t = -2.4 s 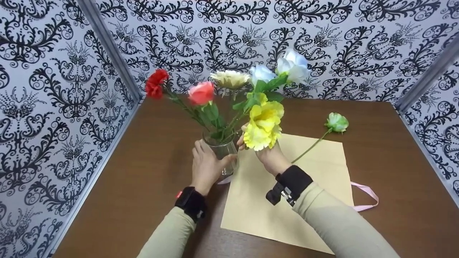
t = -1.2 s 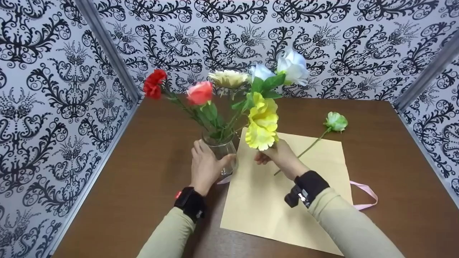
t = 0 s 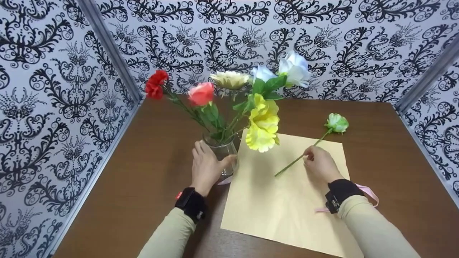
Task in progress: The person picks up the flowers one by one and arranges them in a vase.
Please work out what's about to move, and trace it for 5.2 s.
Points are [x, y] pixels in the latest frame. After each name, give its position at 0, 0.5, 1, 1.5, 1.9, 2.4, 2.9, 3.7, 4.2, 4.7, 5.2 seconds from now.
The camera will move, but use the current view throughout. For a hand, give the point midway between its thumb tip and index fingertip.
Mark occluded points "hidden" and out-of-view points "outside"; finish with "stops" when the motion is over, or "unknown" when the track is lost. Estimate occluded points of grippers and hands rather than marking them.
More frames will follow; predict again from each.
green and white artificial rose: [331, 129] [331, 129] [331, 129] [332, 130] [331, 130] [331, 133] [343, 142] [349, 147] [349, 146] [348, 144] [342, 141]
right hand: [307, 160] [307, 157] [300, 158] [299, 158] [304, 164] [309, 161] [315, 162] [328, 156] [329, 153] [334, 151] [338, 154]

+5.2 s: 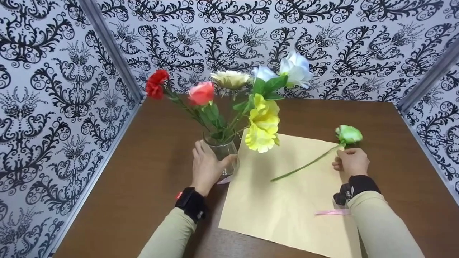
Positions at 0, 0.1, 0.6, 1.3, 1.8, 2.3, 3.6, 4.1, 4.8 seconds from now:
green and white artificial rose: [344, 140] [342, 139] [343, 139] [345, 142] [359, 144] [363, 134] [369, 108] [370, 102] [367, 102]
right hand: [340, 154] [339, 155] [337, 149] [331, 150] [338, 150] [350, 143] [347, 122] [344, 118] [336, 118]

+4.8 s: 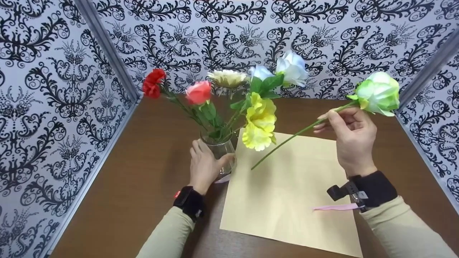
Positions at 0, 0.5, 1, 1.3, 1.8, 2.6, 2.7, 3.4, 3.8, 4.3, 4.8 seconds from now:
green and white artificial rose: [362, 100] [365, 100] [364, 99] [364, 101] [360, 109] [306, 130] [303, 129] [281, 102] [271, 110] [266, 112] [269, 104]
right hand: [331, 116] [328, 116] [323, 116] [321, 115] [313, 118] [272, 136] [270, 135] [251, 124] [243, 127] [244, 127] [249, 122]

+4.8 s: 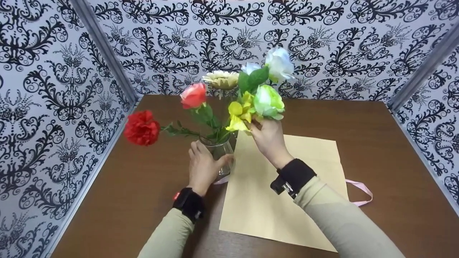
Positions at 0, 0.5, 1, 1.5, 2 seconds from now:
green and white artificial rose: [267, 105] [267, 101] [268, 105] [270, 116] [270, 119]
right hand: [247, 123] [245, 120] [247, 124] [251, 127] [263, 135]

